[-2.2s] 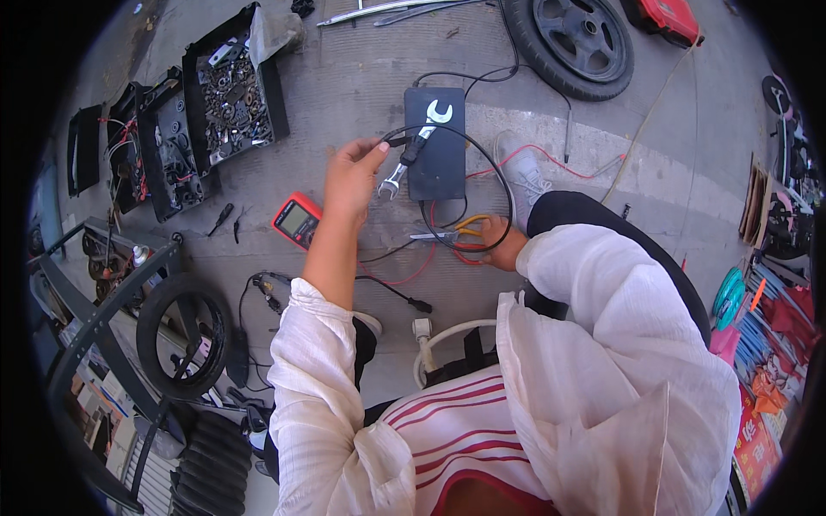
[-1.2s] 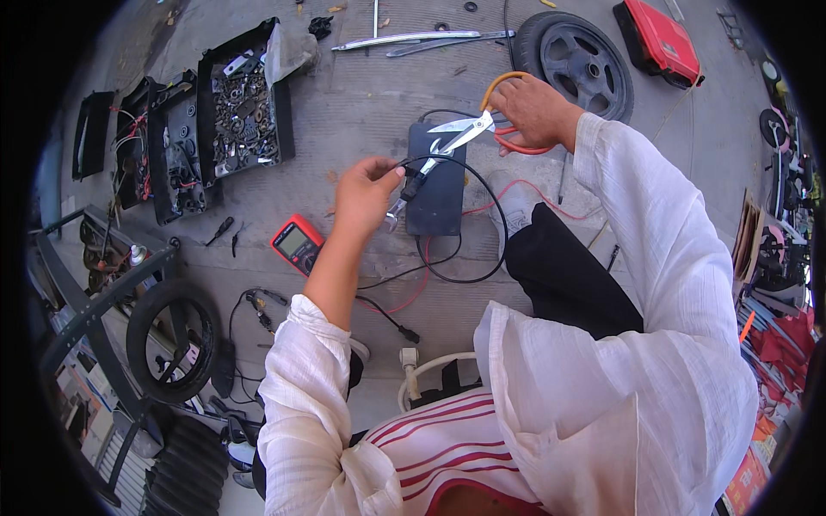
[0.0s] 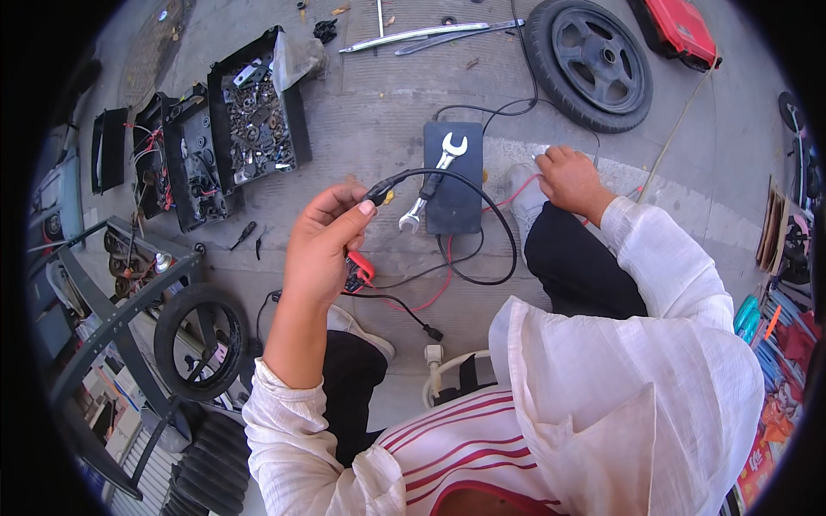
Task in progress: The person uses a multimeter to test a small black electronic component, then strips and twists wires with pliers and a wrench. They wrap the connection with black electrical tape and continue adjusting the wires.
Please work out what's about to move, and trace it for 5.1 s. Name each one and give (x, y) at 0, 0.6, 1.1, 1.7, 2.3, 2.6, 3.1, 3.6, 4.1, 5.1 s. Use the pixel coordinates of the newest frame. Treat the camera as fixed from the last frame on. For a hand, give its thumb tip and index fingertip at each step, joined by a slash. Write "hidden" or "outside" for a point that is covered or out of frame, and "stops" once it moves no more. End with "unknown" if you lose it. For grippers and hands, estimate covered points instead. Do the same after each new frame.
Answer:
black electrical cable: (436, 172) (357, 295) (373, 458) (348, 456) (349, 464) (355, 446) (344, 436) (289, 397) (309, 420) (333, 431)
strip of black electrical tape: (379, 193) (329, 333) (377, 458) (347, 462) (363, 474) (361, 460) (325, 440) (300, 433) (316, 439) (292, 433)
left hand: (366, 204)/(367, 196) (303, 360)/(304, 331) (330, 464)/(345, 451) (314, 459)/(317, 436) (321, 456)/(313, 478) (324, 445)/(315, 431) (264, 417)/(261, 390) (258, 433)/(260, 402) (276, 439)/(279, 416) (295, 444)/(294, 432)
right hand: (543, 182)/(539, 160) (428, 173)/(418, 151) (386, 471)/(374, 453) (368, 467)/(336, 465) (366, 469)/(355, 457) (377, 459)/(367, 449) (366, 463)/(358, 449) (366, 451)/(359, 429) (330, 458)/(316, 430) (351, 444)/(341, 414)

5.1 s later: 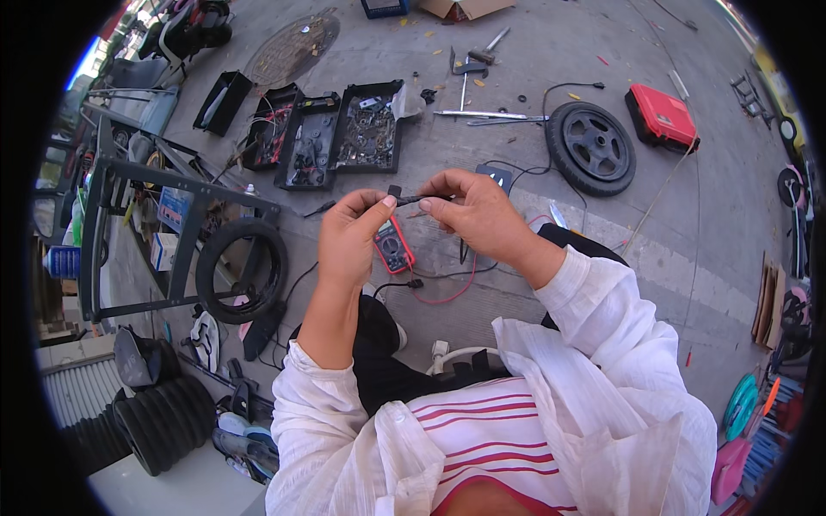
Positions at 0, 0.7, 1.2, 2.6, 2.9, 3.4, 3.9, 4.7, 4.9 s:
black electrical cable: (419, 197) (427, 193) (426, 188) (393, 209) (421, 197) (409, 201) (407, 212) (412, 222) (414, 229)
strip of black electrical tape: (395, 193) (435, 205) (422, 214) (423, 204) (392, 187) (397, 205) (424, 228) (400, 215) (406, 226)
left hand: (392, 200)/(393, 200) (407, 205)/(409, 194) (403, 208)/(407, 213) (412, 210)/(408, 204) (395, 204)/(396, 205) (382, 206)/(387, 196) (406, 229)/(418, 223) (397, 213)/(398, 213) (404, 218)/(404, 217)
right hand: (428, 203)/(425, 197) (439, 191)/(444, 187) (445, 193)/(451, 190) (456, 160)/(440, 203) (441, 185)/(441, 182) (422, 205)/(415, 192) (425, 208)/(424, 217) (422, 230)/(426, 221) (421, 236)/(425, 225)

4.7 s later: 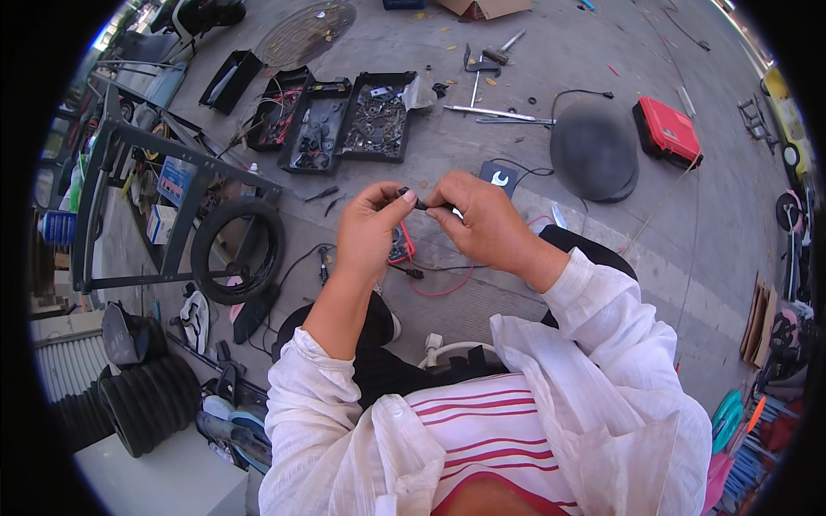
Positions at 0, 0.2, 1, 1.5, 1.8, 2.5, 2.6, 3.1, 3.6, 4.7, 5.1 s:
black electrical cable: (425, 206) (425, 214) (429, 201) (432, 216) (407, 242) (428, 223) (419, 227) (436, 222) (435, 223) (438, 221) (438, 233)
strip of black electrical tape: (413, 199) (417, 211) (423, 195) (419, 210) (405, 242) (431, 224) (432, 225) (438, 222) (423, 227) hidden hidden
left hand: (410, 197)/(410, 197) (416, 203)/(415, 203) (413, 197)/(408, 181) (412, 202)/(408, 203) (418, 226)/(412, 235) (421, 231)/(425, 220) (425, 239)/(427, 221) (429, 230)/(431, 213) (435, 230)/(432, 228) (427, 216)/(433, 237) (432, 235)/(427, 243)
right hand: (435, 215)/(439, 206) (433, 222)/(437, 211) (440, 203)/(443, 202) (436, 227)/(440, 216) (438, 246)/(428, 237) (445, 224)/(444, 215) (444, 223)/(442, 218) (447, 214)/(452, 227) (445, 227)/(455, 221) (444, 227)/(444, 218) (443, 234)/(440, 225)

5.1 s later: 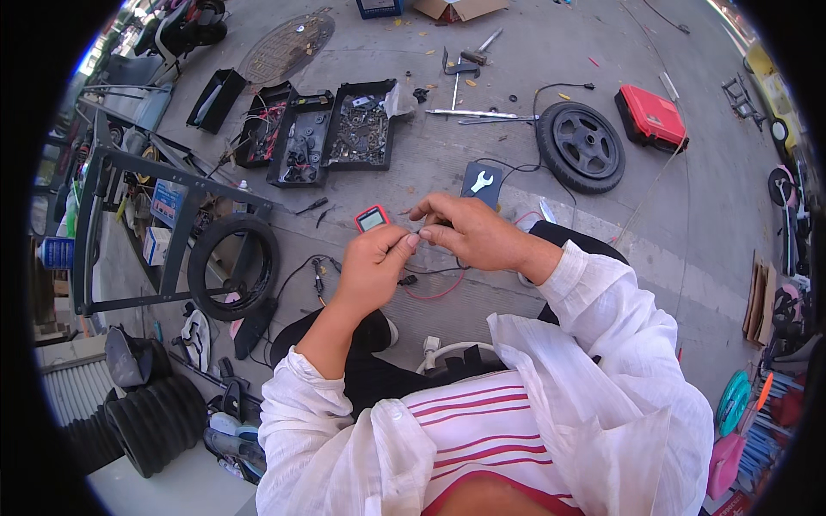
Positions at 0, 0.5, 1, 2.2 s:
black electrical cable: (421, 235) (420, 239) (415, 262) (415, 256)
left hand: (415, 237)/(411, 245) (406, 231)/(414, 253) (411, 253)/(414, 274) (389, 231)/(413, 273)
right hand: (425, 235)/(422, 227) (424, 246)/(422, 237) (422, 265)/(426, 259) (415, 247)/(425, 257)

